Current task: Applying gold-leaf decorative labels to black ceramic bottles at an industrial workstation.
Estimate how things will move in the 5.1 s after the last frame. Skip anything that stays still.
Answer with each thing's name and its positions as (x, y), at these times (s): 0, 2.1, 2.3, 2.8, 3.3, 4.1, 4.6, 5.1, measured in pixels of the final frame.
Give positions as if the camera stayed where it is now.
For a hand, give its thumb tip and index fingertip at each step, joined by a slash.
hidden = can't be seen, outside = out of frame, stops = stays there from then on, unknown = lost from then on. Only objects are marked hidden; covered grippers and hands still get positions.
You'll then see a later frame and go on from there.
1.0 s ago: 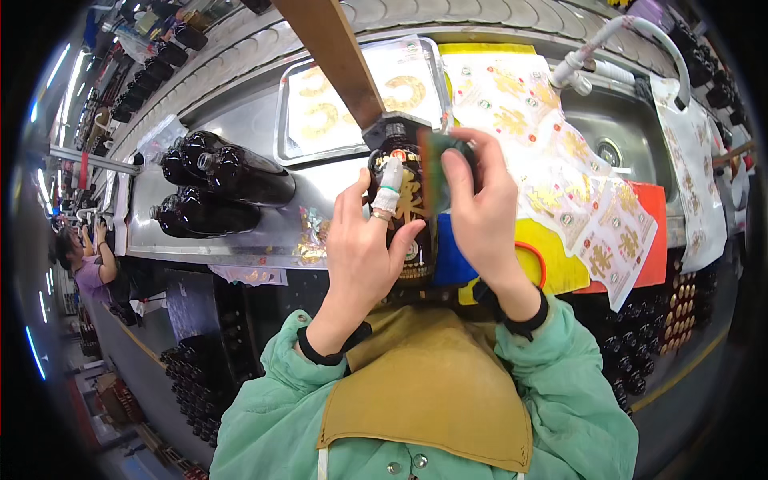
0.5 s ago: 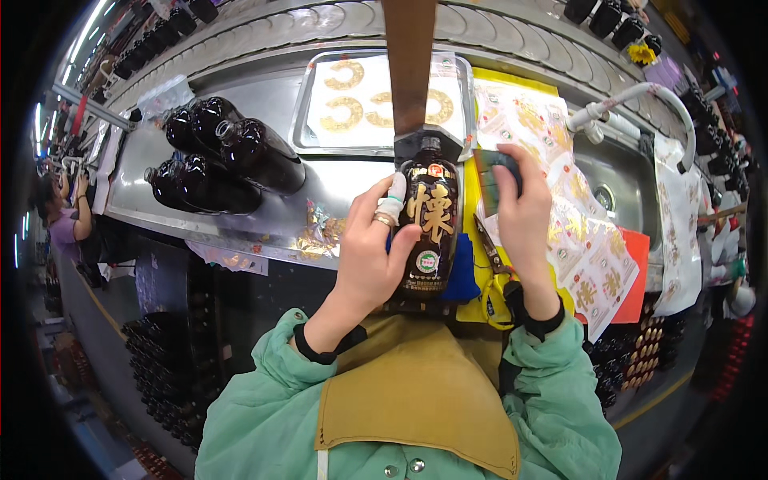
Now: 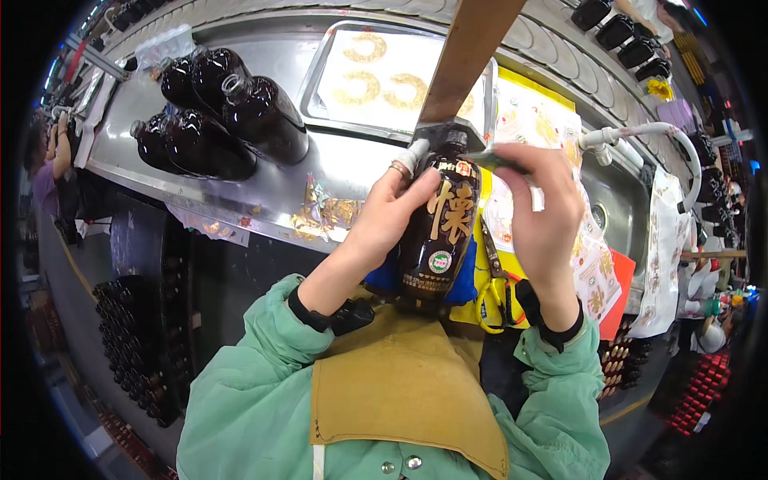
black bottle with gold label: (442, 222) (438, 213) (437, 214) (443, 220) (446, 226) (443, 224) (452, 222) (450, 206)
dark green squeegee: (490, 161) (464, 259) (480, 258) (517, 236) (497, 205) (458, 152) (487, 173) (513, 198)
left hand: (432, 170)/(432, 149) (402, 254)/(406, 223) (402, 277)/(393, 228) (431, 311)/(436, 261) (333, 231)/(379, 192) (432, 168)/(426, 151) (446, 230)/(432, 170) (446, 229)/(463, 196)
right hand: (505, 182)/(504, 168) (465, 255)/(479, 241) (482, 254)/(495, 241) (520, 235)/(531, 212) (432, 260)/(433, 244) (472, 153)/(468, 138) (483, 155)/(489, 137) (519, 192)/(523, 176)

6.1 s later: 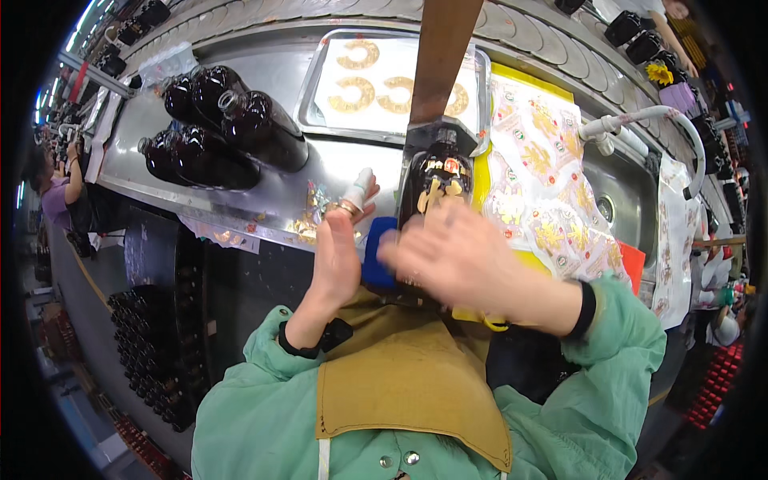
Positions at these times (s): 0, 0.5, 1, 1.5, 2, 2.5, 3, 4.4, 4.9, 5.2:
black bottle with gold label: (437, 198) (431, 228) (433, 206) (433, 217) (438, 210) (433, 217) (434, 219) (433, 213) stops
dark green squeegee: hidden hidden hidden (517, 207) (546, 239) (522, 196) hidden (398, 304) (412, 340) (418, 335)
left hand: (322, 213)/(368, 173) (414, 301)/(382, 211) (409, 276)/(396, 223) (437, 300)/(423, 210) (445, 278)/(451, 206) (428, 299)/(402, 186) (413, 273)/(395, 205) (415, 273)/(394, 213) (410, 271)/(398, 217) (410, 274)/(397, 219)
right hand: (412, 257)/(408, 243) (437, 206)/(426, 195) (440, 232)/(431, 224) (506, 224)/(518, 207) (554, 237)/(567, 222) (529, 196)/(533, 172) (467, 189)/(452, 175) (429, 321)/(412, 313) (439, 322)/(424, 320) (438, 309)/(427, 310)

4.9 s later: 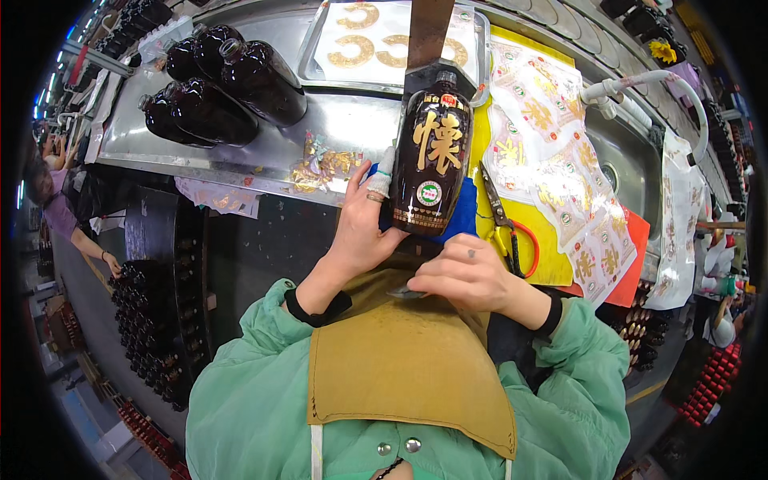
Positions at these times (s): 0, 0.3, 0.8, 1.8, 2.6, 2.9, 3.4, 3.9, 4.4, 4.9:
black bottle with gold label: (433, 158) (433, 157) (437, 150) (437, 153) (433, 163) (434, 149) (430, 160) (432, 155) (564, 297) (570, 375)
dark green squeegee: (410, 292) (416, 283) (450, 230) (513, 121) (451, 91) (451, 105) (450, 130) (409, 299) (663, 290) hidden
left hand: (409, 221)/(396, 161) (409, 224)/(395, 164) (411, 227)/(403, 174) (432, 176)/(406, 108) (391, 139)/(402, 114) (326, 128)/(391, 122) (347, 113)/(407, 135) (388, 106)/(423, 144) (529, 343)/(557, 267) (543, 307)/(587, 242)
right hand: (439, 273)/(423, 269) (437, 257)/(426, 255) (426, 184)/(411, 162) (510, 115)/(518, 93) (460, 102)/(447, 76) (414, 189)/(390, 174) (451, 170)/(439, 159) (431, 284)/(421, 278) (621, 272)/(641, 254) (587, 391)/(589, 390)

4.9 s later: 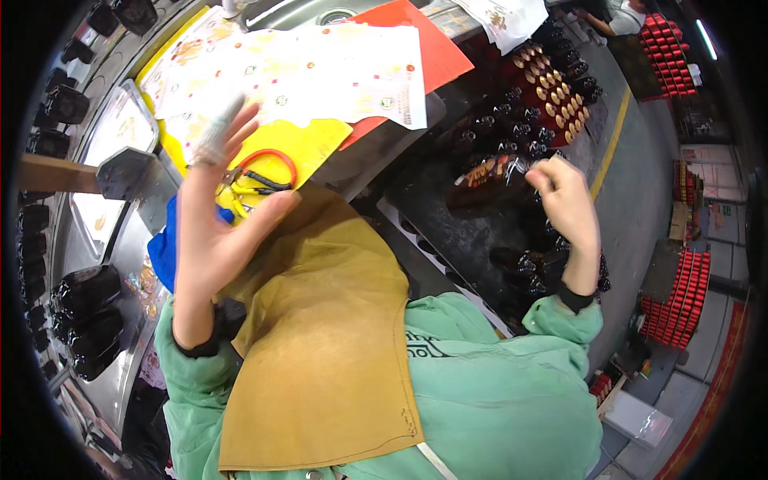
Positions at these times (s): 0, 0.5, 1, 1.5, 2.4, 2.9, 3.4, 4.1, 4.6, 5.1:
black bottle with gold label: (492, 182) (496, 207) hidden hidden hidden hidden hidden hidden hidden hidden
dark green squeegee: hidden hidden hidden (196, 217) hidden hidden hidden (149, 124) (149, 139) (151, 146)
black ceramic bottle: (90, 288) (90, 288) (90, 288) (95, 294) (163, 214) (158, 218) (155, 216) (159, 210) stops
gold-leaf character decal: hidden hidden hidden hidden (220, 55) (288, 41) (304, 20) (96, 199) (110, 235) (113, 229)
left hand: (285, 199)/(242, 113) (188, 243)/(173, 210) (86, 300)/(65, 329) (103, 275)/(78, 298) (139, 199)/(135, 198) (172, 236)/(125, 225) (169, 235)/(124, 222) (191, 256)/(127, 239) (160, 231)/(141, 212) (162, 236)/(145, 213)
right hand: (528, 174)/(531, 172) (512, 194)/(514, 195) (501, 97)/(503, 93) (186, 221)/(159, 214) (210, 246)/(179, 184) (278, 40)/(289, 33) (308, 15)/(317, 9) (143, 148)/(127, 135) (132, 168)/(129, 144) (127, 184)/(140, 160)

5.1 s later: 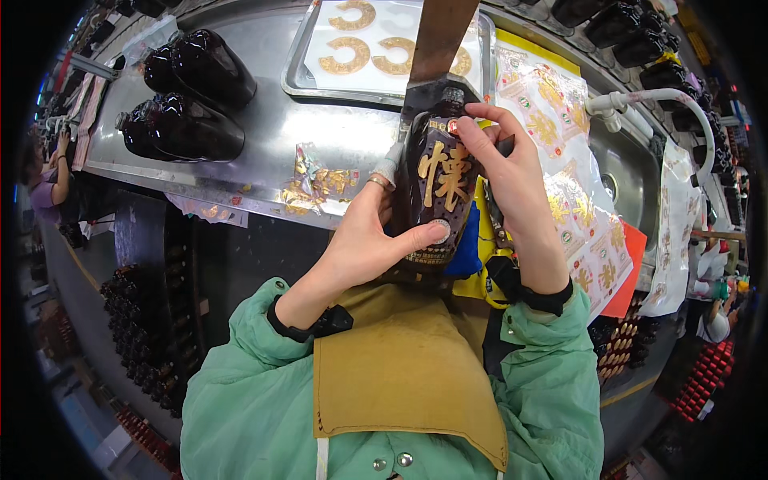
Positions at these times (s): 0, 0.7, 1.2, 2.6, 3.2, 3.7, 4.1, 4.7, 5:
dark green squeegee: (505, 145) (506, 153) (505, 181) (505, 182) (504, 180) (497, 186) (530, 127) (506, 149) (494, 126)
right hand: (455, 130)/(466, 117) (454, 133)/(464, 115) (459, 163)/(477, 125) (458, 162)/(475, 129) (456, 162)/(476, 128) (485, 163)/(499, 123) (523, 126)/(516, 100) (453, 159)/(475, 124) (487, 133)/(490, 93)

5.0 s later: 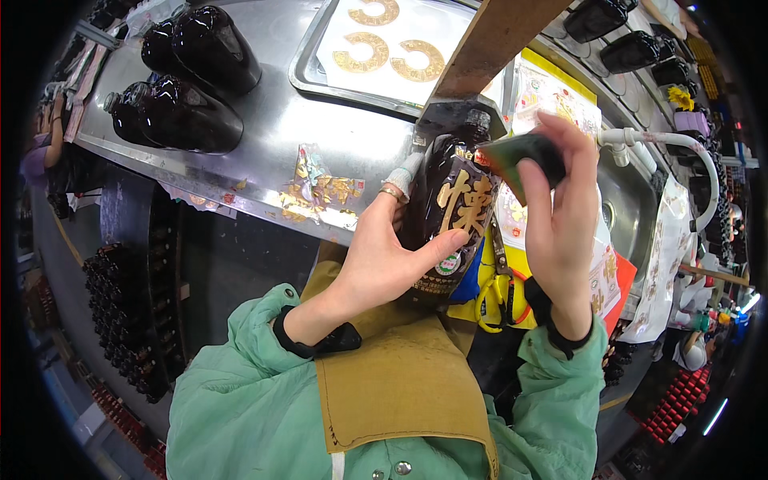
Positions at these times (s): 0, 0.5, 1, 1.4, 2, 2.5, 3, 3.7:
dark green squeegee: (522, 162) (498, 152) (540, 204) (478, 223) (519, 265) (492, 257) (495, 258) (503, 240)
gold-leaf character decal: (466, 208) (461, 206) (458, 195) (459, 188) (457, 197) (455, 192) stops
left hand: (465, 234)/(436, 167) (462, 233)/(435, 171) (463, 253)/(434, 167) (439, 292)/(425, 195) (402, 231)/(399, 171) (402, 234)/(407, 182) (412, 255)/(407, 183) (393, 238)/(398, 176)
right hand: (514, 168)/(523, 126) (496, 175)/(484, 145) (546, 211)/(555, 189) (474, 264)/(463, 253) (497, 272)/(511, 239) (452, 267)/(474, 212) (450, 270)/(476, 211) (473, 255)/(496, 205)

